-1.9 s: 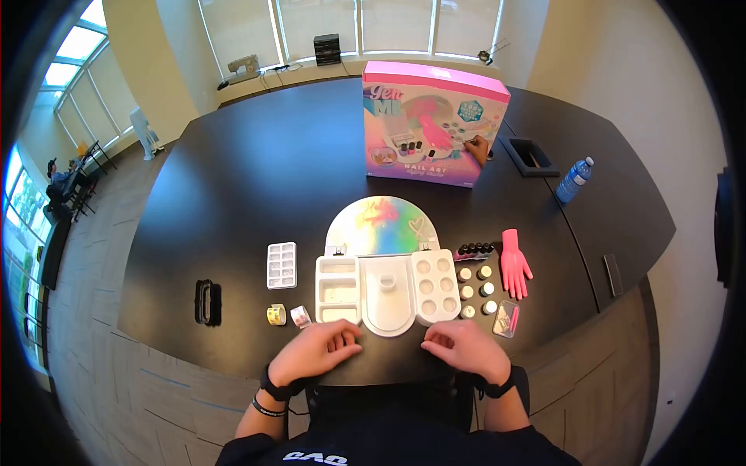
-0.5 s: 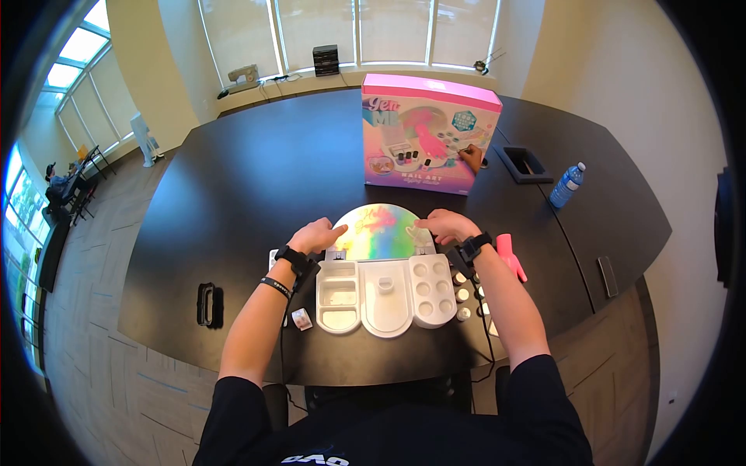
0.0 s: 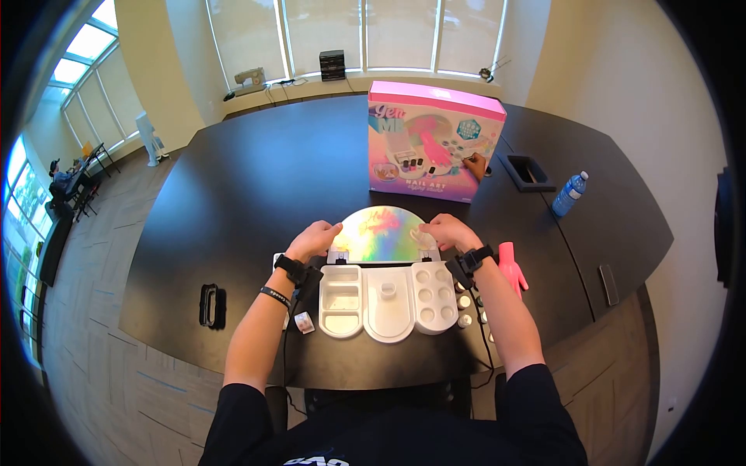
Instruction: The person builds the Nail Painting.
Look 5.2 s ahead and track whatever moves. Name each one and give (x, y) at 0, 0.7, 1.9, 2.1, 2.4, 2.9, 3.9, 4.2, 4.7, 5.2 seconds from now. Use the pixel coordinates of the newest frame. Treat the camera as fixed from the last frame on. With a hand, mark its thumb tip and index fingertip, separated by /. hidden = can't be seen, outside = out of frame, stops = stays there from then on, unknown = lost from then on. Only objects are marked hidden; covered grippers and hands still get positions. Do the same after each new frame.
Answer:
holographic semicircular backdrop panel: (381, 234) (385, 223) (386, 242) (385, 242) (385, 247) stops
left hand: (341, 222)/(335, 233) (325, 233)/(327, 224) (328, 257)/(326, 251) (329, 263)/(329, 256) (330, 262)/(328, 256) (329, 262)/(327, 256) (329, 261)/(330, 258) (328, 261)/(330, 260) (330, 273)/(329, 251) (331, 302)/(331, 279)
right hand: (416, 225)/(428, 229) (437, 226)/(441, 222) (440, 247)/(441, 241) (439, 256)/(441, 247) (440, 258)/(441, 249) (441, 258)/(439, 251) (441, 260)/(439, 257) (440, 260)/(440, 258) (452, 255)/(454, 227) (510, 259)/(515, 244)

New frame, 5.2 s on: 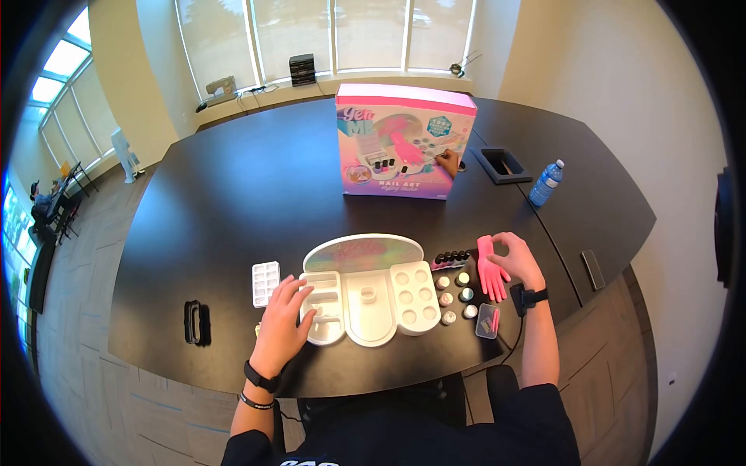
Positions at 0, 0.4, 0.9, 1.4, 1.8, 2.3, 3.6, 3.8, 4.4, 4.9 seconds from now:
pink practice hand: (490, 268) (490, 268) (490, 266) (498, 259) (472, 257) (397, 282) (370, 294) stops
left hand: (312, 310)/(310, 287) (327, 332)/(326, 309) (327, 333)/(328, 314) (328, 328)/(325, 309) (339, 322)/(338, 297) (383, 337)/(383, 288) (360, 331)/(355, 295) stops
right hand: (490, 253)/(494, 237) (487, 277)/(496, 249) (487, 276)/(499, 251) (494, 271)/(506, 245) (469, 274)/(478, 236) (397, 303)/(406, 257) (379, 300)/(380, 279) (378, 302)/(379, 280) stops

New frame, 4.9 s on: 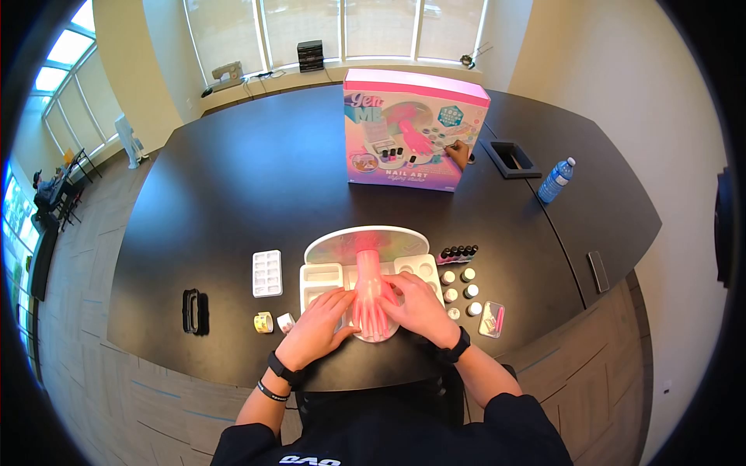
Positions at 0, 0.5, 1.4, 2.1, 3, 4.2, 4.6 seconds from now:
white compartment case of nails: (267, 273) (267, 273) (267, 273) (267, 273) (266, 273) (294, 254) (311, 256)
left hand: (359, 328)/(354, 290) (358, 325)/(355, 286) (357, 327)/(357, 283) (336, 328)/(335, 298) (263, 286)/(255, 242) (303, 281)/(294, 219) (318, 285)/(316, 224)
right hand: (378, 298)/(383, 278) (377, 296)/(380, 273) (378, 297)/(376, 269) (403, 294)/(403, 274) (423, 306)/(423, 291) (421, 313)/(419, 297) (423, 315)/(421, 300)

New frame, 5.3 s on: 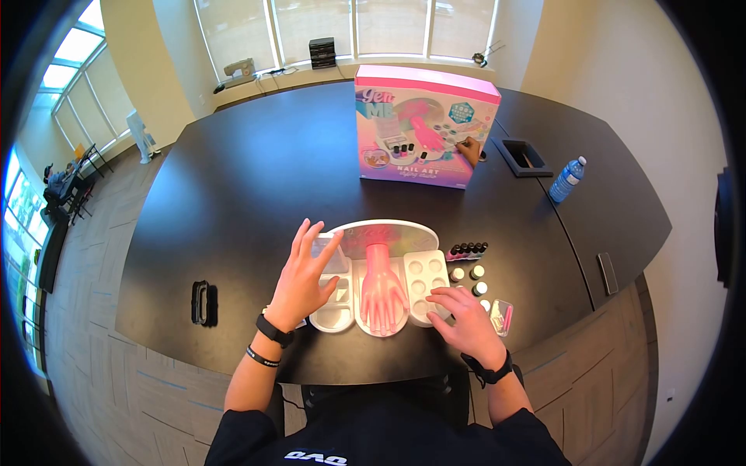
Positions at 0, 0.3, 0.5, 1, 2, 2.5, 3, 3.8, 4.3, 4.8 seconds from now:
yellow sticker roll: (268, 314) (268, 314) (268, 314) (268, 314) (270, 314) (273, 305) (316, 292) (322, 296) stops
left hand: (333, 276)/(343, 229) (336, 280)/(346, 238) (338, 281)/(347, 238) (339, 283)/(347, 241) (273, 321)/(274, 296) (276, 311)/(280, 290) (319, 301)/(320, 282) (322, 300)/(328, 288) (296, 301)/(303, 282) (295, 318)/(295, 307)

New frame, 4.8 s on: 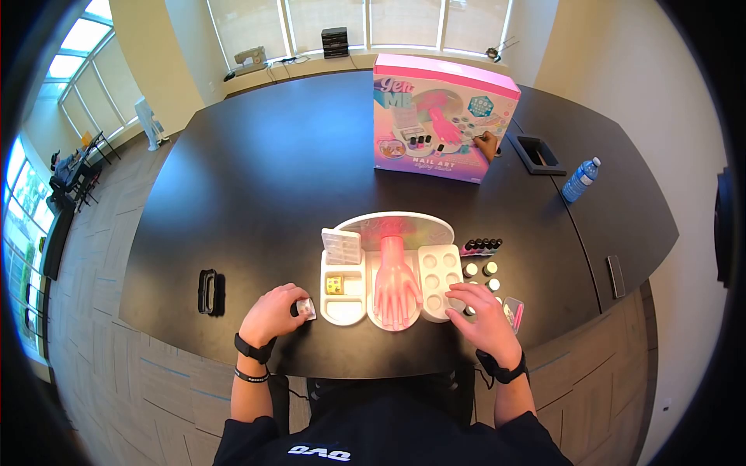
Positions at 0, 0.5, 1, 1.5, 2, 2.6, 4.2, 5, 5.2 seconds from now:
white and pink sticker roll: (305, 309) (317, 292) (345, 283) (349, 283) stops
light pink nail polish bottle: (467, 248) (467, 248) (467, 248) (467, 248) (467, 248) (467, 248) (467, 247) (449, 263) (425, 284)
left hand: (305, 310)/(305, 298) (315, 298)/(316, 280) (342, 288)/(345, 272) (348, 286)/(352, 269) (348, 287)/(351, 274) (349, 287)/(354, 274) (347, 306)/(347, 298) (382, 301)/(383, 284) (397, 305)/(399, 281)

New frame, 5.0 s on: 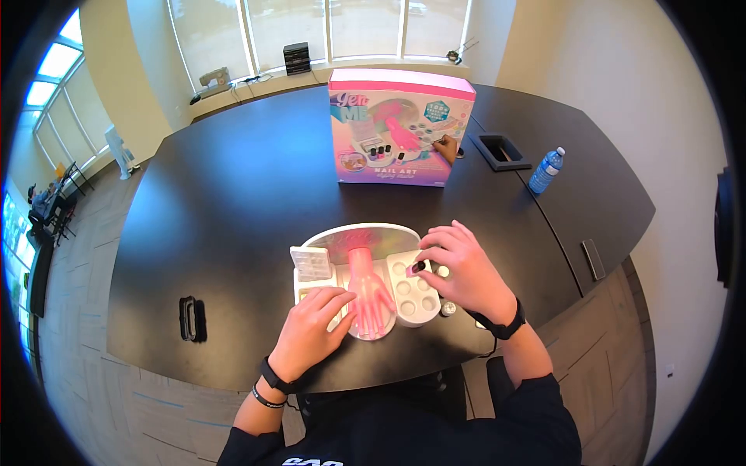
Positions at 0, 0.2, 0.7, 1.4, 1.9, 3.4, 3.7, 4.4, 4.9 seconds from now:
light pink nail polish bottle: (415, 268) (393, 291) (363, 311) (302, 315) (302, 319) hidden hidden (302, 321) (302, 321)
magenta nail polish bottle: (441, 250) (441, 250) (441, 250) (441, 251) (441, 250) (385, 281) (358, 304) (313, 312) (315, 317)
left hand: (354, 312)/(353, 295) (369, 314)/(368, 291) (365, 318)/(362, 300) (305, 317)/(301, 308) (308, 322)/(304, 312) (327, 314)/(323, 292) (355, 318)/(352, 292) (319, 315)/(315, 301) (317, 321)/(316, 310)
right hand: (421, 272)/(423, 260) (400, 295)/(397, 280) (386, 303)/(381, 286) (446, 252)/(441, 238) (444, 253)/(439, 238) (390, 286)/(386, 272) (366, 309)/(358, 290) (374, 305)/(371, 286) (389, 304)/(386, 293)

